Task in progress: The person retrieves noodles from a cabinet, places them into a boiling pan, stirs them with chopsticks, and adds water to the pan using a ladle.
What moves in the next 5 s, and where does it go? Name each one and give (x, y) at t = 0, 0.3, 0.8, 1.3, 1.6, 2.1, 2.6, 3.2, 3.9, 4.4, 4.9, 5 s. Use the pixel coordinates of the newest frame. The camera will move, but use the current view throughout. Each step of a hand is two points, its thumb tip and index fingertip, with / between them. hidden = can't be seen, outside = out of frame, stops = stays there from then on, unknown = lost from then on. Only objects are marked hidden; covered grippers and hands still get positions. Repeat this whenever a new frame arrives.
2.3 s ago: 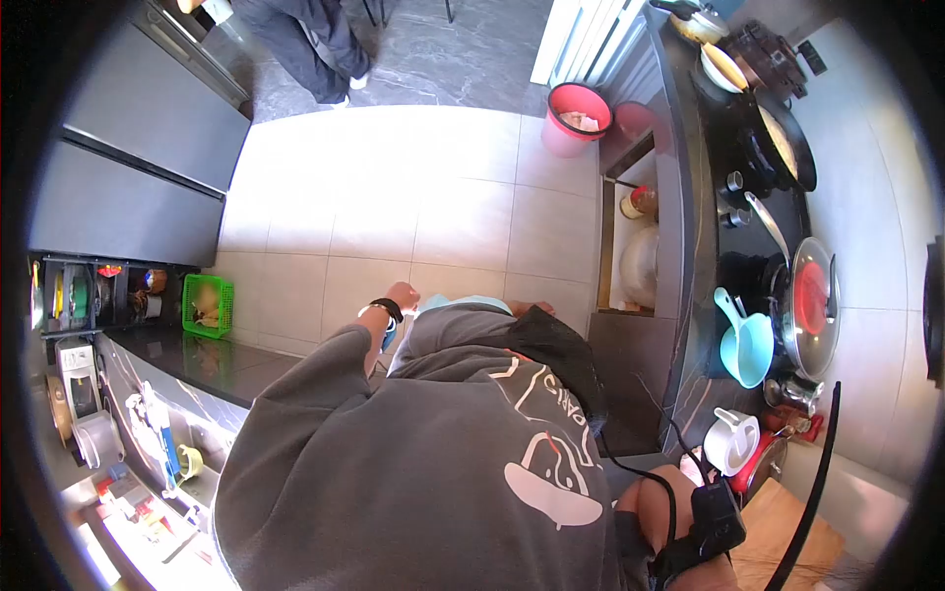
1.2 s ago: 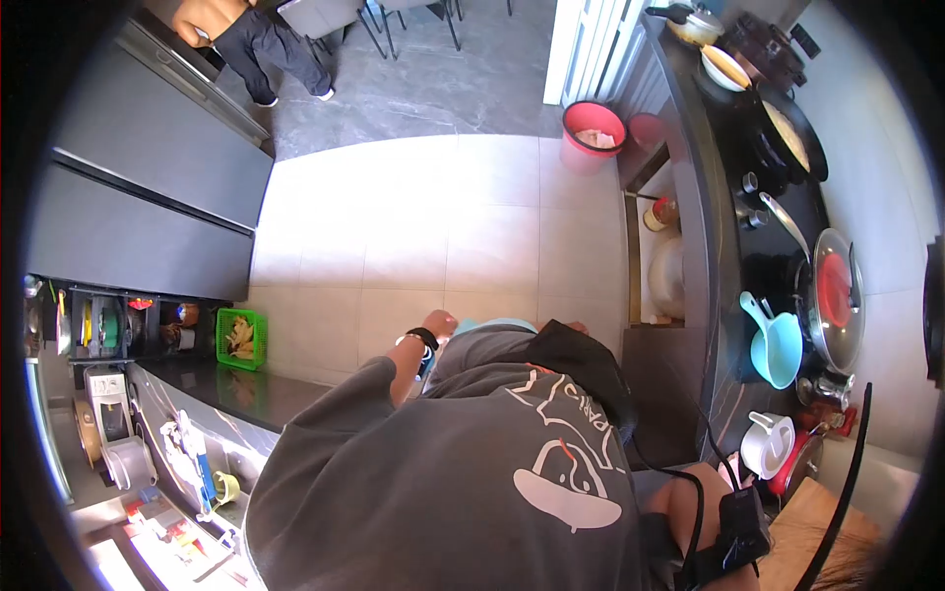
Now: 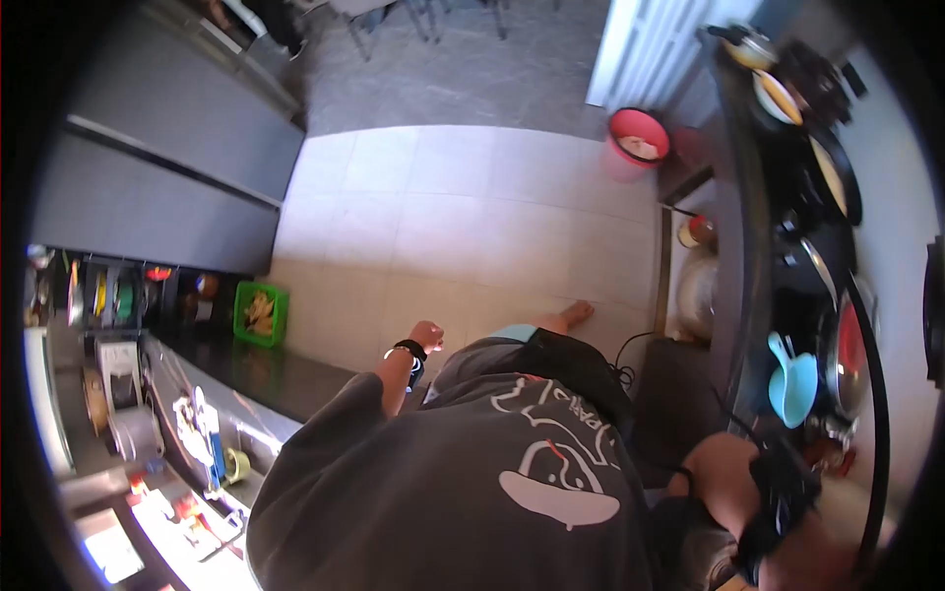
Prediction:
black chopsticks: hidden hidden hidden (534, 113) (473, 43) (409, 20) (395, 12) outside outside outside outside outside
left hand: (443, 337)/(440, 343) (434, 349)/(425, 347) (384, 286)/(380, 286) (331, 223)/(335, 224) (324, 183)/(327, 184) (294, 145)/(297, 146) (264, 100)/(267, 102) (268, 67)/(271, 69) (258, 45)/(260, 48) (277, 29)/(274, 33) (292, 13)/(289, 16) (292, 13)/(290, 15)

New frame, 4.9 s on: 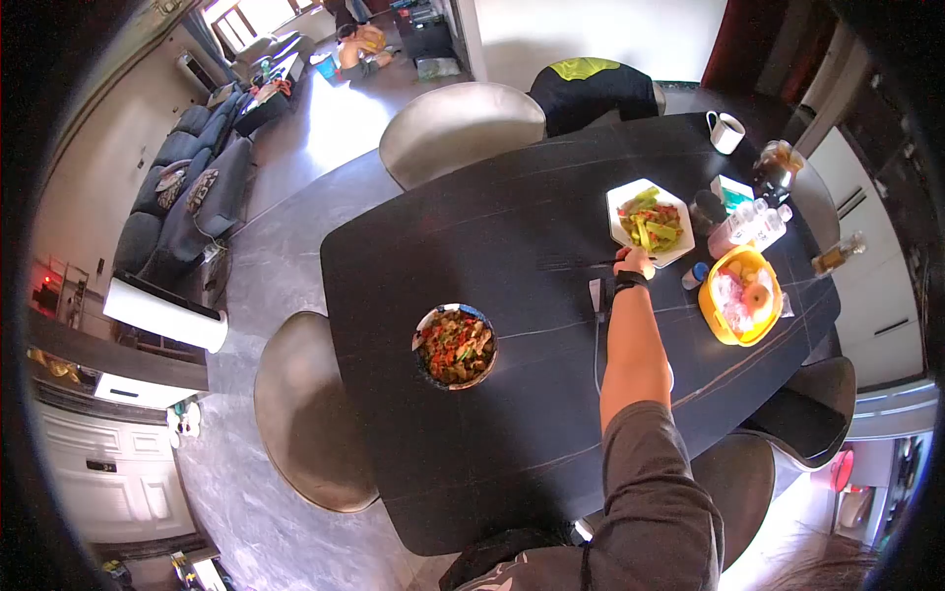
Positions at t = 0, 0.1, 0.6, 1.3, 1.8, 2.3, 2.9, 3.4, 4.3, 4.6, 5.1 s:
black chopsticks: (594, 266) (591, 266) (571, 276) (612, 522) (556, 529) (540, 510) (499, 541) (486, 543) (486, 539) (510, 510) (529, 526)
white hexagonal plate of green vegetables: (650, 222) (648, 221) (632, 204) (545, 448) (479, 479) (451, 455) stops
piece of green vegetable: hidden hidden hidden hidden hidden hidden hidden hidden hidden (457, 512) (422, 502)
left hand: (433, 553)/(431, 557) (432, 551)/(429, 555) (425, 560)/(421, 561) (410, 590)/outside outside outside (429, 578)/(435, 579) (428, 580)/(434, 581) (438, 589)/outside stops
right hand: (637, 245)/(634, 243) (637, 245)/(633, 243) (630, 238)/(628, 232) (599, 471)/(603, 479) (522, 495)/(528, 500) (497, 465)/(511, 476) (518, 541)/(514, 530) (496, 549)/(494, 542) (497, 545)/(490, 539) (525, 510)/(520, 503) (602, 540)/(581, 526)

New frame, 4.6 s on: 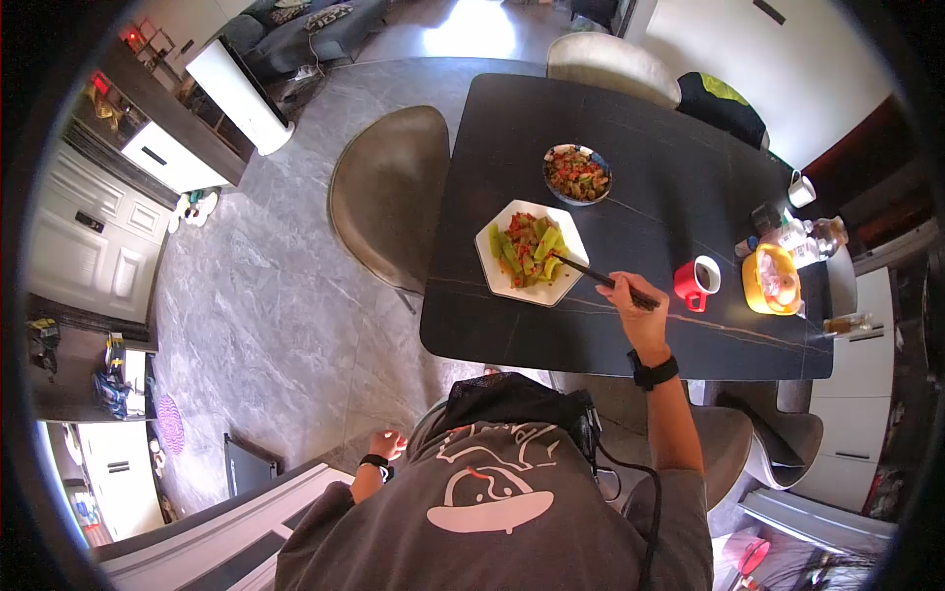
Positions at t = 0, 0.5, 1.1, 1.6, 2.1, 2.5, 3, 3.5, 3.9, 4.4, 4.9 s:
black chopsticks: (602, 279) (648, 259) (724, 420) (739, 422) (580, 265) (606, 279) (672, 342) (670, 387) (653, 556) outside (648, 590)
red mug: (697, 281) (697, 281) (697, 281) (697, 281) (697, 281) (697, 281) (702, 281) (705, 314) (720, 503) outside (703, 577)
piece of green vegetable: (551, 266) (569, 202) (628, 460) hidden hidden hidden hidden hidden hidden hidden hidden
left hand: (399, 432)/(402, 437) (400, 428)/(403, 435) (403, 420)/(405, 427) (405, 418)/(405, 426) (400, 431)/(397, 437) (391, 430)/(390, 430) (384, 413)/(382, 416) (377, 411)/(372, 409) (373, 410)/(369, 402) (506, 457)/(515, 444) (599, 514)/(612, 504)
right hand: (620, 280)/(612, 278) (707, 283)/(686, 276) (821, 383)/(791, 391) (799, 339)/(771, 368) (573, 290)/(574, 274) (606, 274)/(611, 269) (716, 302)/(700, 304) (711, 338)/(694, 345) (709, 531)/(687, 529) outside (692, 582)/(681, 581)

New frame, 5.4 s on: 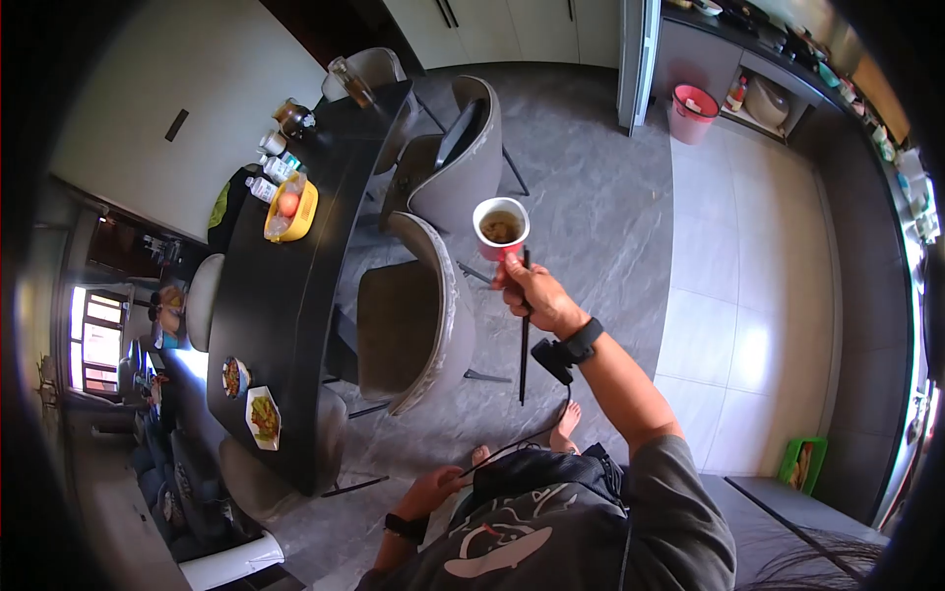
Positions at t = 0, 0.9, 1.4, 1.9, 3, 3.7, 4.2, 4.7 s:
black chopsticks: (524, 328) (830, 420) (822, 467) (865, 445) hidden (925, 291) (922, 244) (913, 196)
red mug: (501, 230) (874, 362) (858, 463) (888, 454) hidden hidden (924, 263) hidden
left hand: (461, 481)/(458, 476) (570, 317)/(553, 326) (699, 229)/(690, 237) (774, 267)/(766, 270) (835, 240)/(830, 242) (858, 241)/(853, 245) (843, 239)/(843, 245) (826, 208)/(825, 213)
right hand: (512, 255)/(507, 276) (871, 384)/(861, 387) (860, 470)/(853, 469) (889, 458)/(886, 455) unknown

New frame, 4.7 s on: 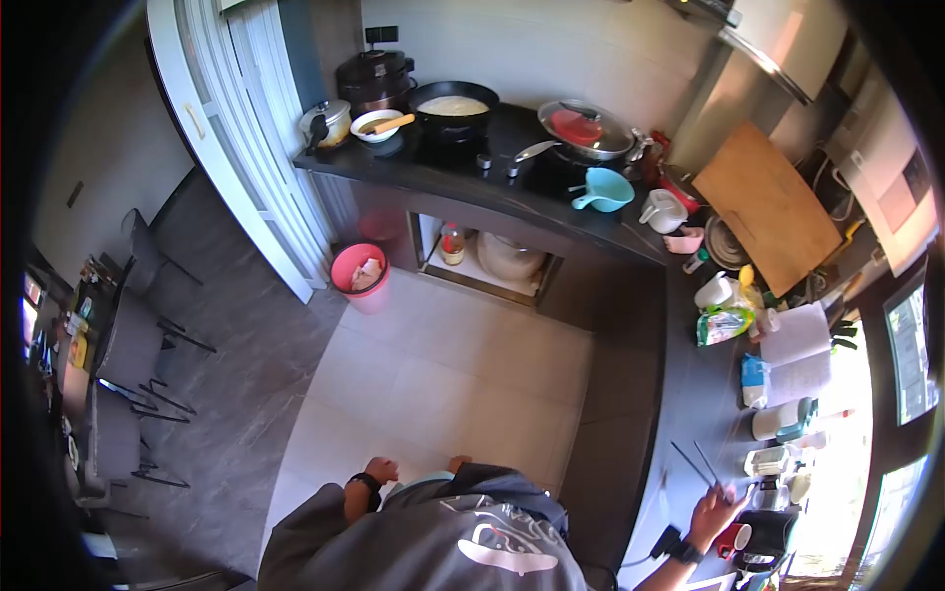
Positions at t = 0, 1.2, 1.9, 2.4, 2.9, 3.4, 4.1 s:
black chopsticks: (703, 473) (461, 82) (457, 82) (457, 93) (447, 84) (429, 87) (450, 94)
left hand: (396, 466)/(394, 472) (392, 393)/(387, 393) (339, 313)/(340, 316) (305, 269)/(306, 273) (185, 100)/(185, 100) (212, 16)/(198, 28) (314, 15)/(322, 16)
right hand: (748, 494)/(728, 491) (471, 76)/(467, 77) (462, 78)/(461, 82) (459, 88)/(460, 93) (459, 72)/(457, 78) (437, 79)/(437, 84) (455, 89)/(455, 94)

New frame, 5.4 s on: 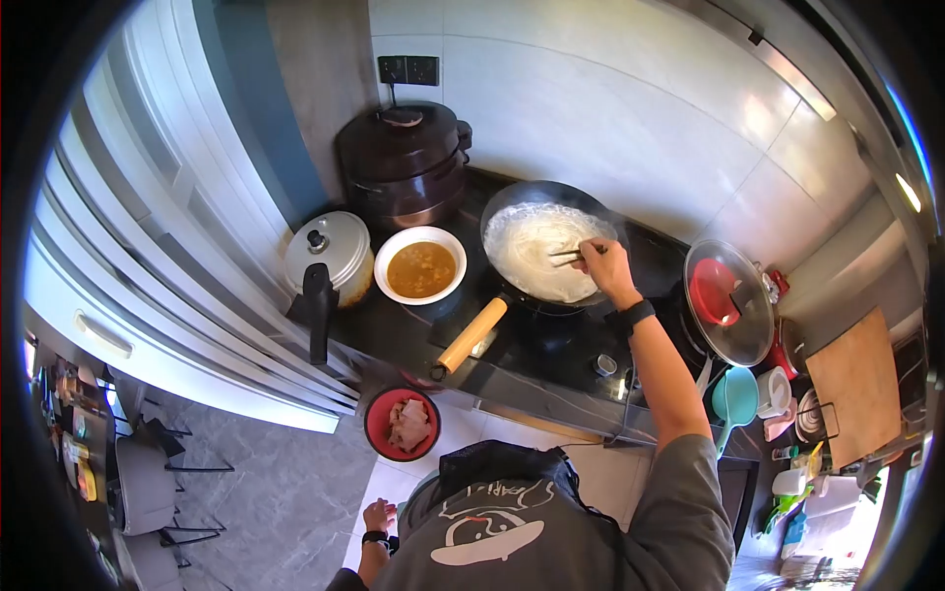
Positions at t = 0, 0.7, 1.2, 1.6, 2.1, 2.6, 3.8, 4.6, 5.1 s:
black chopsticks: (573, 256) (571, 271) (594, 270) (716, 332) (786, 454) (758, 451) (772, 492) (721, 373) (681, 381)
teal plastic water ladle: (735, 396) (735, 396) (735, 396) (735, 396) (735, 396) (743, 403) (806, 359) (698, 248) (673, 242)
left hand: (379, 497)/(388, 502) (388, 508)/(393, 512) (387, 507)/(392, 510) (432, 532)/(427, 527) (463, 556)/(464, 540) (456, 553)/(451, 549) (463, 521)/(460, 527) (430, 507)/(421, 509) (411, 503)/(410, 518)
right hand: (584, 245)/(583, 252) (583, 262)/(580, 266) (608, 283)/(607, 277) (731, 395)/(729, 376) (799, 460)/(793, 464) (723, 429)/(719, 443) (818, 437)/(810, 431) (723, 307)/(711, 311) (681, 289)/(675, 299)

